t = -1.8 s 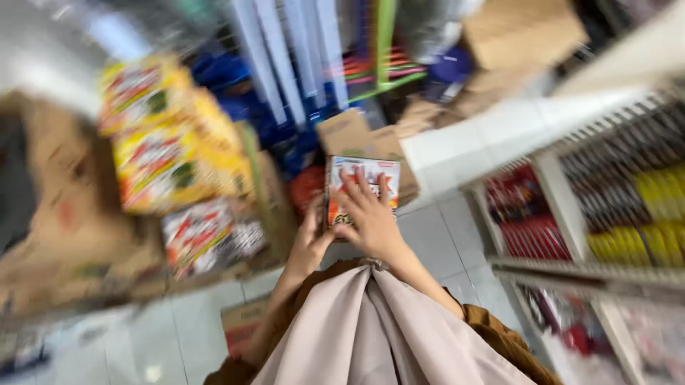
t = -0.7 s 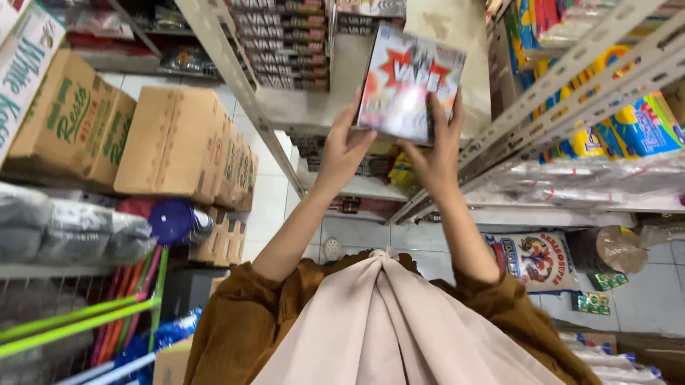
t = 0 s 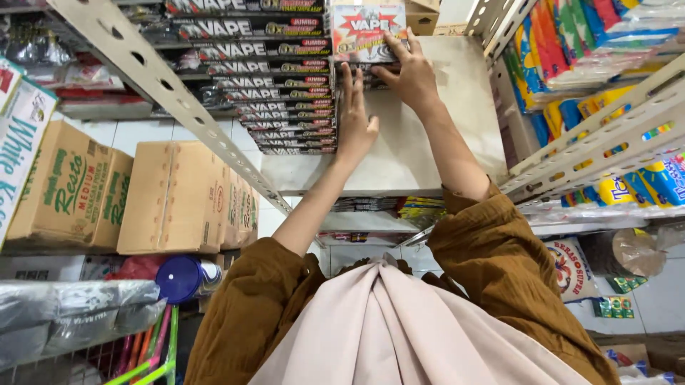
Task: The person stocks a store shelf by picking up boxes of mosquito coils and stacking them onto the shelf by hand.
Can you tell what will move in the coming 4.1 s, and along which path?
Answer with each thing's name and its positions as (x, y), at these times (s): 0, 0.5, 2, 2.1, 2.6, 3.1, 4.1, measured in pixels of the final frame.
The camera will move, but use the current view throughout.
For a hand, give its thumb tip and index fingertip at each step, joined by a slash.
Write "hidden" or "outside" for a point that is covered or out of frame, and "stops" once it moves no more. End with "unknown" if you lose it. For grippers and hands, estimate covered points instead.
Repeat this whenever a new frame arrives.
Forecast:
white VAPE mosquito coil box: (368, 32) (338, 33) hidden hidden hidden hidden hidden
white VAPE mosquito coil box: hidden hidden outside outside outside outside (241, 371)
left hand: (372, 118)/(356, 71) (324, 233)/(316, 204) outside outside outside outside outside/(216, 347)
right hand: (373, 71)/(387, 31) (350, 202)/(366, 168) outside outside outside outside outside/(303, 331)

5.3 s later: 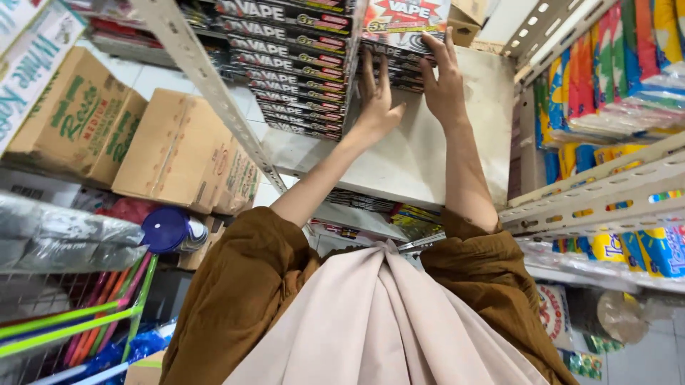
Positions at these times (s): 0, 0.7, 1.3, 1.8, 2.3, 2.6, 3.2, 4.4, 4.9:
white VAPE mosquito coil box: (407, 15) (422, 6) (422, 6) (422, 6) (422, 6) (422, 6) (422, 6) (422, 6) hidden
white VAPE mosquito coil box: outside outside outside outside outside outside outside (491, 104) (457, 6)
left hand: (405, 103)/(379, 53) (294, 277)/(289, 254) outside outside outside outside outside (447, 150)/(434, 97) (458, 97)/(423, 53)
right hand: (423, 58)/(427, 34) (315, 231)/(314, 200) (160, 375)/(143, 370) outside outside outside outside (491, 158)/(513, 142) (469, 59)/(475, 33)

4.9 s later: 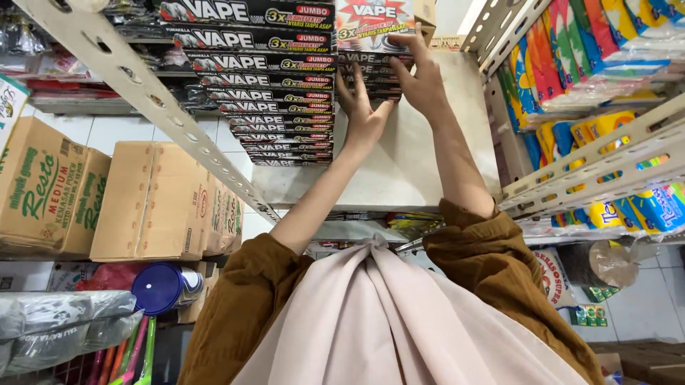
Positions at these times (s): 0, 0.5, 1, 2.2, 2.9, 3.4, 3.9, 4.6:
white VAPE mosquito coil box: hidden hidden hidden outside outside outside outside (256, 384)
left hand: (393, 99)/(353, 62) (371, 164)/(364, 121) (282, 308)/(275, 284) outside outside outside outside (249, 368)/(226, 334)
right hand: (393, 63)/(393, 39) (383, 62)/(402, 28) (287, 267)/(280, 245) outside outside outside outside outside/(294, 364)

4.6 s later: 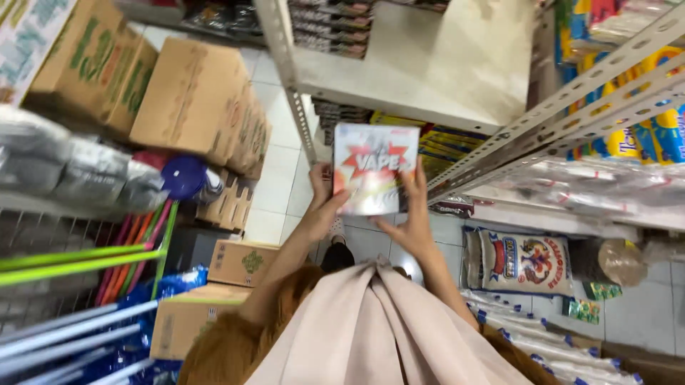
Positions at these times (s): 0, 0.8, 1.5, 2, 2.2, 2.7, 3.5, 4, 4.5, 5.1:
white VAPE mosquito coil box: (376, 169) outside outside outside outside hidden hidden hidden hidden hidden
white VAPE mosquito coil box: outside outside outside outside outside outside outside outside outside (203, 363)
left hand: (347, 190)/(328, 160) (436, 14)/outside (453, 8)/outside (399, 137)/(401, 108) (355, 197)/(353, 175) (273, 293)/(259, 285) outside outside outside outside/(204, 358)
right hand: (373, 215)/(403, 168) outside outside (475, 22)/outside (378, 114)/(382, 96) (277, 247)/(269, 246) outside outside outside (223, 344)/(204, 315)

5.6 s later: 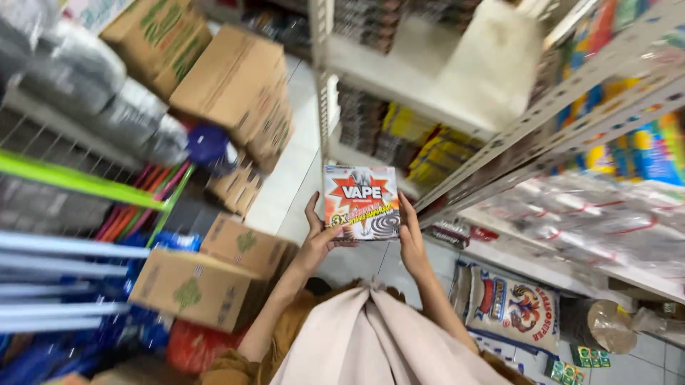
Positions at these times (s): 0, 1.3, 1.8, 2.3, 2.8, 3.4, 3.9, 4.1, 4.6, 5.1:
white VAPE mosquito coil box: (362, 202) outside outside stops
white VAPE mosquito coil box: outside outside outside outside outside outside outside (106, 380) (208, 268) (325, 192)
left hand: (338, 227)/(319, 195) (457, 4)/outside (460, 34)/outside (363, 212)/(353, 199) (259, 263)/(246, 256) outside outside (163, 384)/(138, 379) (218, 293)/(202, 273) (306, 219)/(302, 196)
right hand: (403, 226)/(402, 196) outside outside (345, 178)/(340, 170) (260, 248)/(253, 245) (157, 374)/(141, 362) (162, 369)/(159, 357) outside/(105, 378) (210, 300)/(190, 268) (364, 214)/(367, 178)

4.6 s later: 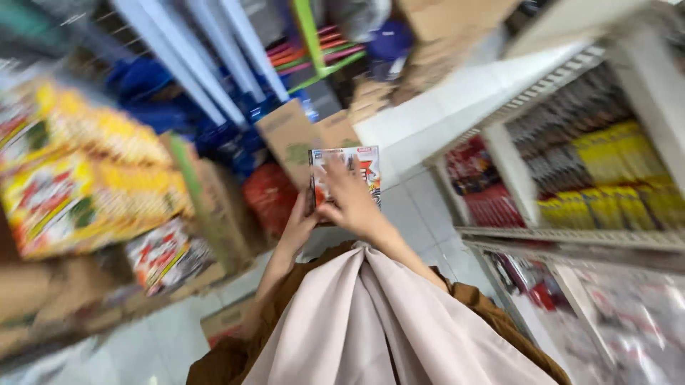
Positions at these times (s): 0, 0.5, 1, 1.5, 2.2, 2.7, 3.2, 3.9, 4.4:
white VAPE mosquito coil box: (346, 184) (549, 193) outside outside outside outside hidden hidden hidden
white VAPE mosquito coil box: (157, 253) (157, 253) (157, 253) (157, 253) (157, 253) (157, 253) (157, 253) (171, 238) (186, 231)
left hand: (325, 206)/(314, 177) (454, 195)/(454, 167) (683, 155)/outside outside outside (556, 168)/(582, 136) (368, 196)/(362, 169) (190, 254)/(161, 248) (186, 255)/(172, 250)
right hand: (321, 209)/(321, 171) (525, 229)/(546, 196) (665, 189)/outside outside outside (606, 169)/(634, 152) (410, 180)/(411, 158) (214, 248)/(203, 228) (223, 237)/(223, 215)

